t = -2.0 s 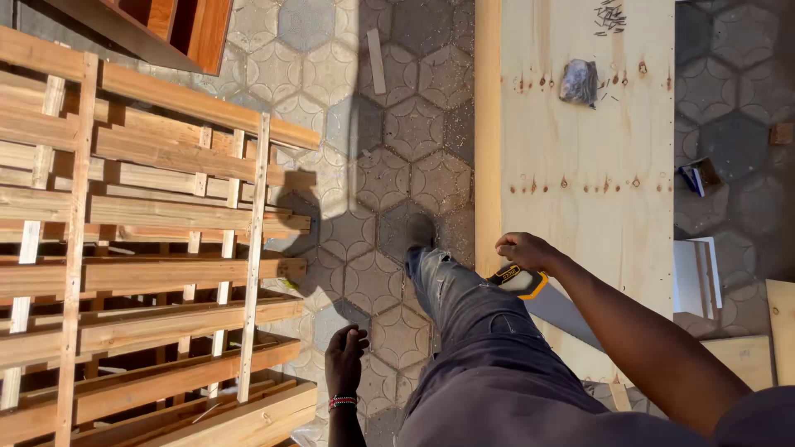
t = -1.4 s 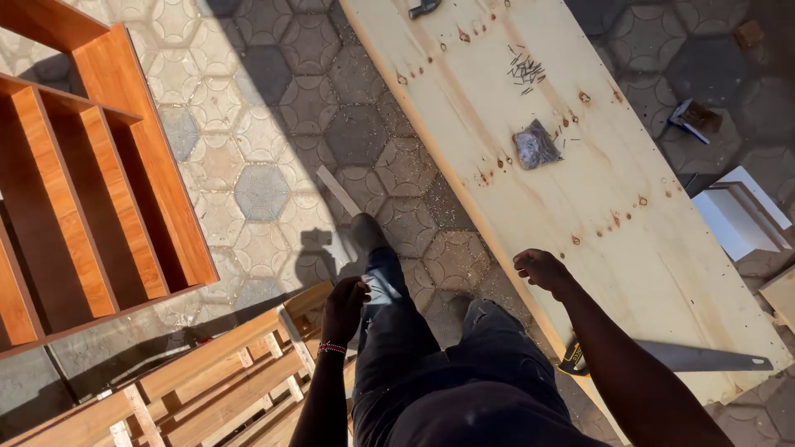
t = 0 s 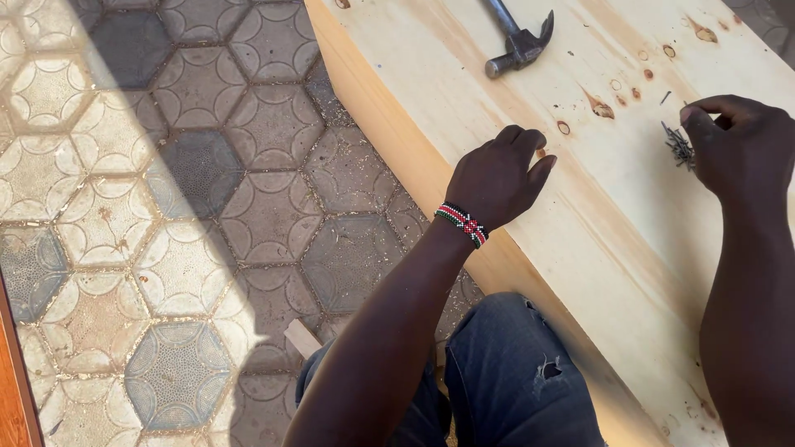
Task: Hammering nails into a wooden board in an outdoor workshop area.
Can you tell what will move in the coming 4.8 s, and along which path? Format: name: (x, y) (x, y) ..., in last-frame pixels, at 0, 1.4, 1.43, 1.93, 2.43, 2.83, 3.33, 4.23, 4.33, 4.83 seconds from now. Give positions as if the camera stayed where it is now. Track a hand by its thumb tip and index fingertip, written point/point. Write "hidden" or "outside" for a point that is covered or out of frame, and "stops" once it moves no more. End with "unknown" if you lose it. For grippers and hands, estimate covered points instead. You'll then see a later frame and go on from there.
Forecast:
steel claw hammer: (507, 22) (494, 8) (495, 9) (600, 30) (620, 154) (635, 247) (535, 208) (524, 216) (544, 218) (565, 199)
small nail: hidden (433, 104) (429, 102) (428, 111) (445, 139) (445, 132) (445, 138) stops
left hand: (550, 158)/(538, 153) (427, 114)/(424, 114) (422, 112)/(419, 113) (423, 113)/(427, 108) (439, 138)/(445, 130) (440, 137)/(446, 131) (440, 137)/(450, 132) (410, 151)/(417, 120) (408, 152)/(414, 126) (411, 147)/(415, 117)
right hand: (689, 114)/(684, 123) (469, 79)/(484, 42) (474, 82)/(491, 49) (652, 61)/(651, 48) unknown

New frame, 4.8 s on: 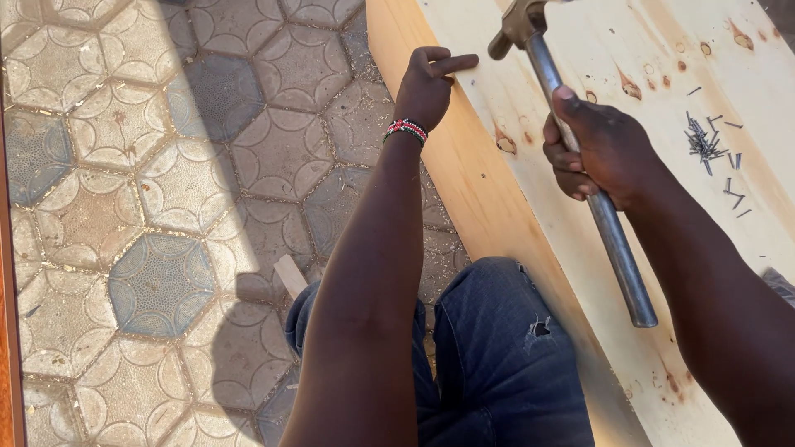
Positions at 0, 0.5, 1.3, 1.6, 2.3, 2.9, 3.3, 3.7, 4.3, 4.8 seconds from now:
steel claw hammer: (578, 147) (572, 132) (714, 220) (701, 215) (708, 210) (642, 226) (636, 207) (641, 198) (635, 191) (595, 235)
small nail: hidden hidden hidden (600, 89) (512, 114) (508, 141) (509, 143) (506, 144) stops
left hand: (436, 88)/(446, 59) (434, 88)/(443, 59) (599, 109)/(597, 106) (582, 91)/(581, 88) (514, 117)/(518, 114) (513, 140)/(511, 142) (507, 138)/(511, 144) (497, 139)/(512, 134) (470, 131)/(514, 111) (474, 130)/(513, 110)
right hand: (559, 85)/(552, 140) (551, 80)/(554, 141) (712, 198)/(704, 224) (693, 195)/(688, 218) (683, 205)/(673, 219) (624, 201)/(623, 141) (618, 194)/(624, 131) (634, 192)/(645, 125) (620, 202)/(651, 148) (568, 203)/(564, 155)

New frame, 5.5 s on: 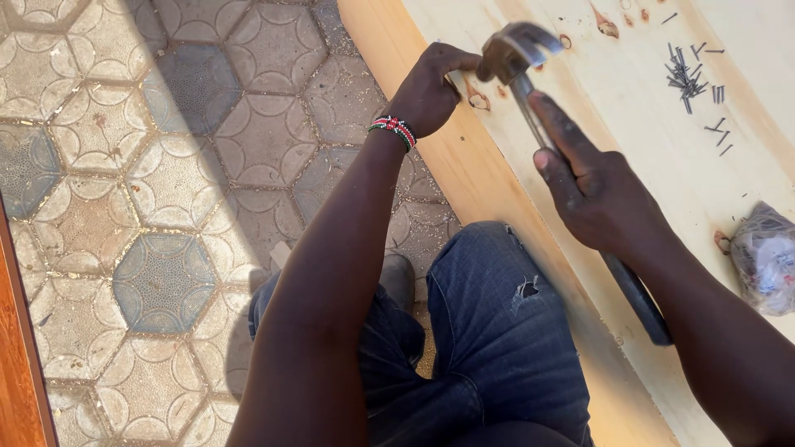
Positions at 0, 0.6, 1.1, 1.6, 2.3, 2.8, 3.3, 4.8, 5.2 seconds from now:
steel claw hammer: (570, 174) (707, 212) (694, 193) (676, 224) (666, 236) (752, 347) (740, 335) (708, 343) (707, 346)
small nail: (670, 17) (670, 17) hidden hidden (554, 208) (556, 208) (555, 206) (555, 207) hidden
left hand: (443, 91)/(486, 64) (589, 68)/(587, 46) unknown
right hand: (542, 154)/(536, 94) (689, 203)/(734, 150) (680, 194)/(706, 151) (673, 200)/(708, 142) (663, 224)/(704, 157) (724, 345)/(711, 250) (724, 330)/(705, 254) (687, 329)/(670, 253) (675, 330)/(653, 250)

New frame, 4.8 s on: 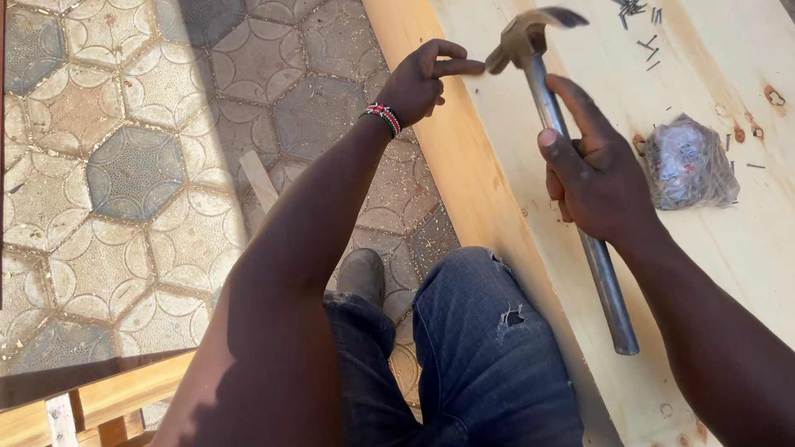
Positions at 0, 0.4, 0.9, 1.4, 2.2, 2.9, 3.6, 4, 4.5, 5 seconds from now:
steel claw hammer: (568, 168) (569, 174) (588, 269) (617, 290) (616, 290) (617, 299) (606, 319) (611, 311) (630, 292) (591, 282)
small nail: hidden hidden hidden hidden hidden (560, 49) (485, 171) (493, 156) stops
left hand: (426, 97)/(456, 68) (426, 99)/(458, 69) (433, 90)/(466, 67) (595, 37)/(613, 22) (581, 30)/(583, 28) (561, 51)/(558, 44) (477, 176)/(487, 166) (492, 156)/(497, 148) (496, 154)/(501, 158) (496, 157)/(503, 157)
right hand: (541, 134)/(546, 82) (531, 137)/(535, 86) (567, 234)/(579, 181) (608, 272)/(632, 224) (611, 263)/(628, 216) (616, 268)/(638, 220) (602, 280)/(631, 231) (603, 286)/(640, 229) (613, 280)/(638, 202) (563, 243)/(563, 182)

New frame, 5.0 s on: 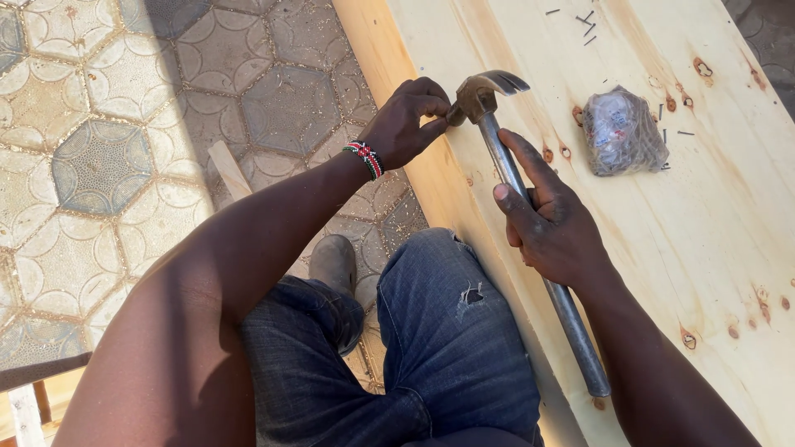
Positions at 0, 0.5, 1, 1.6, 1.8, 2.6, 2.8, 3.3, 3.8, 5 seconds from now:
steel claw hammer: (528, 223) (542, 217) (538, 193) (590, 142) (518, 215) (526, 216) (548, 254) (615, 315) (617, 318) (580, 287)
small nail: (589, 30) (589, 30) (589, 30) (589, 30) (589, 30) (589, 30) (589, 30) (589, 30) hidden (487, 181)
left hand: (450, 120)/(457, 120) (452, 122)/(457, 120) (450, 123)/(456, 123) (451, 141)/(451, 84) (449, 137)/(451, 85) (432, 126)/(447, 82) (420, 104)/(454, 82) (570, 46)/(563, 32) (559, 30)/(556, 23) (481, 179)/(485, 182)
right hand: (498, 184)/(502, 132) (508, 176)/(508, 122) (518, 177)/(526, 119) (563, 161)/(602, 87) (496, 183)/(502, 128) (496, 188)/(494, 136) (522, 225)/(524, 177) (603, 292)/(624, 241) (600, 294)/(618, 242) (554, 269)/(560, 203)

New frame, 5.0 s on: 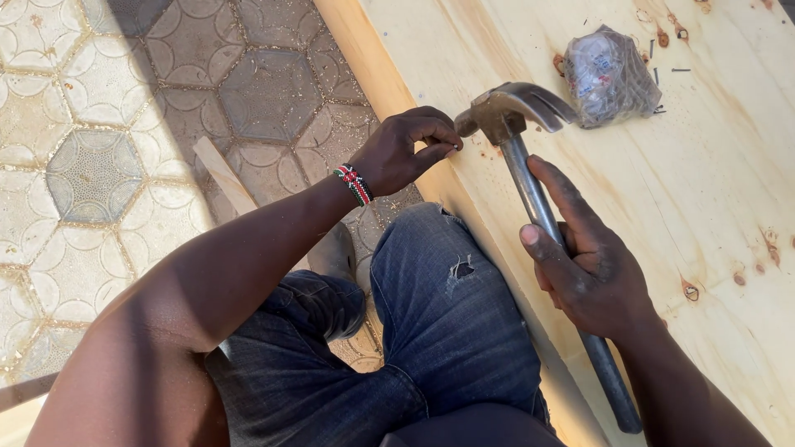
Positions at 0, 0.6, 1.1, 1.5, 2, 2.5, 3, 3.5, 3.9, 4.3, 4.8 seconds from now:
steel claw hammer: (559, 248) (564, 249) (579, 216) (571, 225) (583, 223) (569, 209) (562, 238) (723, 317) (759, 364) (757, 356) (740, 341)
small nail: (681, 70) (681, 70) (681, 70) (681, 70) (681, 70) (681, 70) (681, 70) (681, 70) (697, 71) (719, 72) (487, 176)
left hand: (455, 146)/(460, 148) (454, 148)/(459, 151) (448, 158)/(457, 145) (451, 162)/(455, 94) (451, 161)/(454, 94) (452, 161)/(455, 93) (439, 144)/(457, 91) (649, 141)/(663, 118) (651, 72)/(657, 54) (691, 75)/(695, 65) (486, 180)/(495, 177)
right hand: (529, 232)/(535, 161) (533, 232)/(540, 165) (566, 233)/(588, 153) (554, 234)/(563, 165) (559, 225)/(565, 150) (547, 233)/(555, 161) (544, 233)/(555, 167) (705, 305)/(723, 234) (740, 351)/(763, 280) (739, 337)/(754, 267) (724, 332)/(753, 263)

